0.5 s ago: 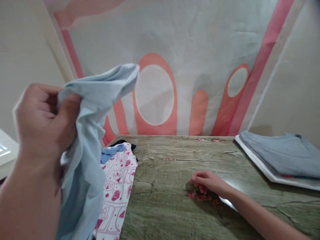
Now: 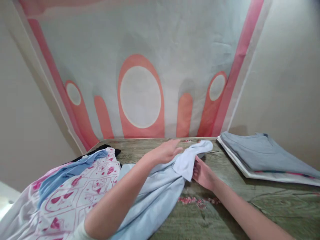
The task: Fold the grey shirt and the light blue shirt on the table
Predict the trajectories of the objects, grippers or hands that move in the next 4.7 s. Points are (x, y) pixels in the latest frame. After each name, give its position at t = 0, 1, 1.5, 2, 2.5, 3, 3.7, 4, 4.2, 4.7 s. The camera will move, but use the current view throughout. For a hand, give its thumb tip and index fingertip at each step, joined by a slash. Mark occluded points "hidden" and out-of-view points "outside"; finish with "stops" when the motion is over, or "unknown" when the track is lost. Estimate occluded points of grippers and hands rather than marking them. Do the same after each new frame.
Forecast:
light blue shirt: (158, 187) (156, 177) (160, 179) (172, 188) (170, 188) (173, 188) (182, 190) (179, 187) (178, 185) (180, 179)
left hand: (181, 148)/(182, 142) (137, 150)/(139, 143) (152, 171)/(156, 162) (155, 162)/(157, 155) (161, 176)/(161, 163) (161, 175)/(162, 165) (162, 178)/(163, 166) (162, 181)/(164, 167) (158, 193)/(164, 178) (172, 163)/(172, 161)
right hand: (194, 158)/(188, 158) (222, 157)/(219, 151) (187, 195)/(180, 197) unknown

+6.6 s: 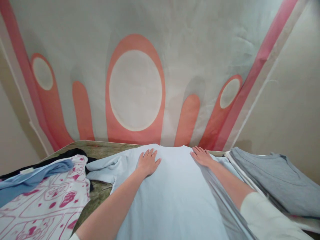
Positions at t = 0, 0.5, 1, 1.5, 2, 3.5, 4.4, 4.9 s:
left hand: (161, 159)/(157, 151) (160, 159)/(157, 151) (160, 159)/(157, 151) (160, 159)/(157, 151) (160, 159)/(157, 151) (155, 183)/(155, 169) (160, 189)/(160, 174) outside/(188, 214)
right hand: (190, 153)/(192, 148) (187, 159)/(188, 152) (188, 194)/(184, 177) (196, 210)/(189, 188) (208, 205)/(205, 185) (226, 211)/(219, 189) (230, 232)/(228, 203) outside/(251, 230)

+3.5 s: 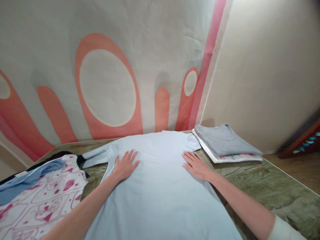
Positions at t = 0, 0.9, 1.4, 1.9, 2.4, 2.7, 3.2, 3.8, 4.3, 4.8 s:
light blue shirt: (160, 187) (160, 187) (160, 187) (160, 187) (153, 177) (148, 171) (146, 169) (141, 171) (143, 174) (142, 177)
left hand: (138, 162)/(137, 153) (141, 165)/(141, 156) (158, 188)/(160, 173) outside (187, 162)/(189, 158) (182, 159)/(181, 151) (156, 136)/(162, 136) (162, 141)/(159, 138) (152, 135)/(155, 132) (154, 140)/(148, 134)
right hand: (184, 165)/(182, 155) (184, 175)/(186, 161) (198, 187)/(197, 171) (206, 195)/(202, 177) (194, 145)/(196, 146) (189, 138)/(192, 140) (172, 133)/(173, 129) (180, 165)/(176, 157) (203, 200)/(194, 187) (174, 181)/(169, 177)

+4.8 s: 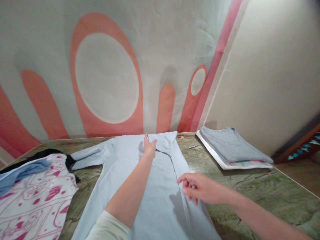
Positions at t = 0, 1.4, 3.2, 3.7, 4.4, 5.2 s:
light blue shirt: (147, 187) (148, 176) (153, 187) (145, 185) (147, 180) (153, 169)
left hand: (157, 140)/(150, 134) (151, 146)/(153, 140) (179, 156)/(179, 149) (179, 155)/(179, 149) (176, 154)/(171, 147) (178, 135)/(177, 134)
right hand: (185, 191)/(177, 185) (177, 183)/(173, 173) outside unknown

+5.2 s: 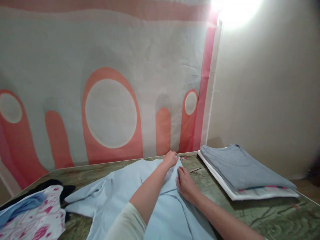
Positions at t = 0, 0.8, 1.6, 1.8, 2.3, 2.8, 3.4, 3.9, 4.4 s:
light blue shirt: (147, 200) (150, 200) (152, 203) (154, 205) (155, 211) (156, 209) (157, 209) (157, 221) (159, 221)
left hand: (178, 156)/(176, 155) (177, 150)/(176, 151) (176, 160)/(180, 153) (181, 174)/(180, 165) (158, 173)/(156, 168) (151, 176)/(148, 173) (147, 169)/(148, 167) (150, 170)/(147, 164) (149, 166)/(148, 160)
right hand: (180, 176)/(177, 168) (176, 176)/(179, 169) (183, 172)/(183, 166) (185, 172)/(184, 165) (187, 169)/(188, 163) (183, 160)/(183, 155) (179, 157)/(175, 156) (184, 164)/(186, 158) (184, 169)/(184, 165)

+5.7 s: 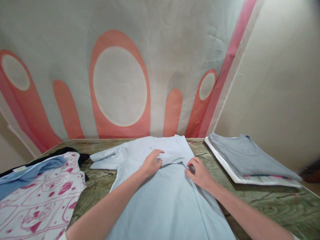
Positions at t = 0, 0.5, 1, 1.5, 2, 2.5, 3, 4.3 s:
light blue shirt: (162, 188) (163, 188) (163, 188) (163, 188) (163, 187) (162, 182) (160, 183) (164, 206)
left hand: (162, 161)/(165, 154) (163, 165)/(167, 165) (165, 163)/(171, 162) (163, 166)/(169, 162) (167, 163)/(169, 163) (165, 164)/(166, 156) (166, 165)/(167, 157) (181, 166)/(184, 163)
right hand: (189, 170)/(188, 167) (192, 167)/(192, 169) (188, 170)/(183, 163) (187, 168)/(186, 166) (190, 166)/(189, 169) (185, 154)/(181, 150) (182, 139)/(185, 136) (200, 191)/(192, 178)

